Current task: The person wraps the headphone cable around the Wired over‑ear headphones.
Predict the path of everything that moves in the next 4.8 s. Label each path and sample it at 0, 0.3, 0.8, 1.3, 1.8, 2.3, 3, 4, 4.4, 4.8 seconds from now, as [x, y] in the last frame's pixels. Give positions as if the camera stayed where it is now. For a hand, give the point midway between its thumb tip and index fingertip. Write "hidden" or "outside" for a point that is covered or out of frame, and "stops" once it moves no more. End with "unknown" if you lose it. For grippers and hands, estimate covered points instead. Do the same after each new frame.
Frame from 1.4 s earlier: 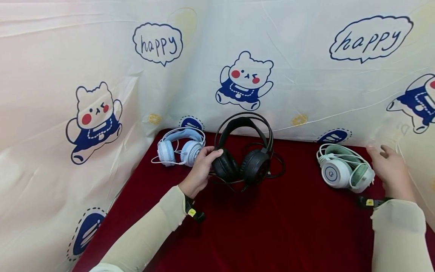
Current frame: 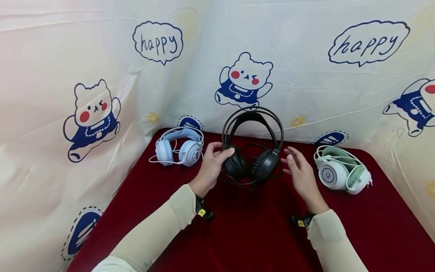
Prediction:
black wired headphones: [252, 148] [251, 147] [252, 146] [253, 150] [261, 148] [267, 151] [267, 165] [260, 156] [252, 135] [242, 129]
left hand: [221, 146] [221, 145] [224, 147] [228, 155] [230, 161] [230, 162] [234, 181] [229, 174] [226, 160] [223, 154]
right hand: [283, 151] [277, 153] [270, 156] [268, 158] [282, 149] [288, 145] [285, 150] [281, 141] [277, 149] [256, 171]

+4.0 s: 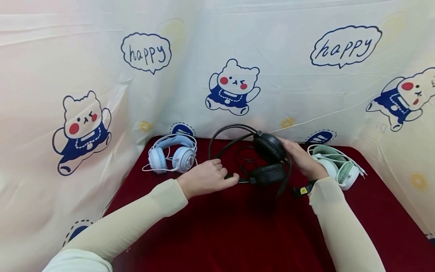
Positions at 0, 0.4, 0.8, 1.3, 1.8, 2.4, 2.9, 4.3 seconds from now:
black wired headphones: [251, 158] [243, 137] [232, 132] [227, 135] [228, 142] [239, 154] [238, 158] [249, 169]
left hand: [222, 178] [218, 163] [215, 158] [210, 160] [208, 169] [215, 180] [214, 182] [220, 191]
right hand: [271, 142] [267, 150] [248, 173] [259, 167] [270, 150] [266, 140] [268, 140] [247, 136]

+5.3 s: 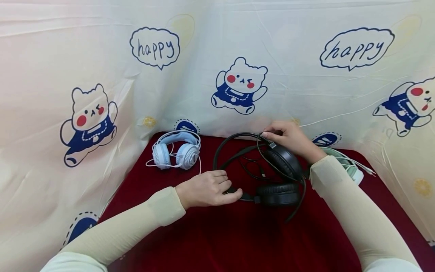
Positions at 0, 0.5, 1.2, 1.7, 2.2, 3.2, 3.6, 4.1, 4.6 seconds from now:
black wired headphones: [261, 169] [261, 168] [262, 165] [261, 151] [253, 138] [244, 127] [244, 128] [245, 138] [244, 145]
left hand: [229, 192] [228, 191] [232, 189] [232, 178] [227, 163] [221, 148] [221, 149] [223, 158] [222, 167]
right hand: [257, 135] [263, 132] [262, 140] [247, 143] unknown

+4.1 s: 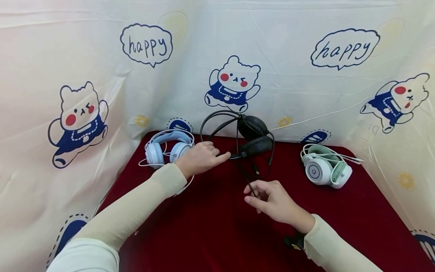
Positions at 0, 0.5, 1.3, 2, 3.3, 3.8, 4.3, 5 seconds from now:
black wired headphones: [239, 136] [238, 143] [232, 137] [236, 153] [246, 174] [244, 174] [249, 181] [252, 176]
left hand: [217, 157] [216, 165] [211, 161] [212, 176] [216, 195] [214, 197] [217, 202] [219, 198]
right hand: [239, 197] [251, 185] [267, 168] [263, 157] [264, 143] [270, 141] [264, 142] [259, 139]

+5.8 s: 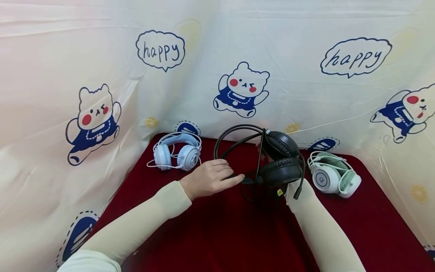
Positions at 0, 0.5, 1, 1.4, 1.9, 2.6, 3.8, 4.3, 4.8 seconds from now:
black wired headphones: [261, 156] [261, 148] [258, 138] [254, 132] [249, 131] [246, 134] [240, 149] [239, 146] [239, 150]
left hand: [232, 179] [234, 169] [234, 160] [231, 154] [227, 152] [223, 154] [218, 168] [217, 168] [215, 172]

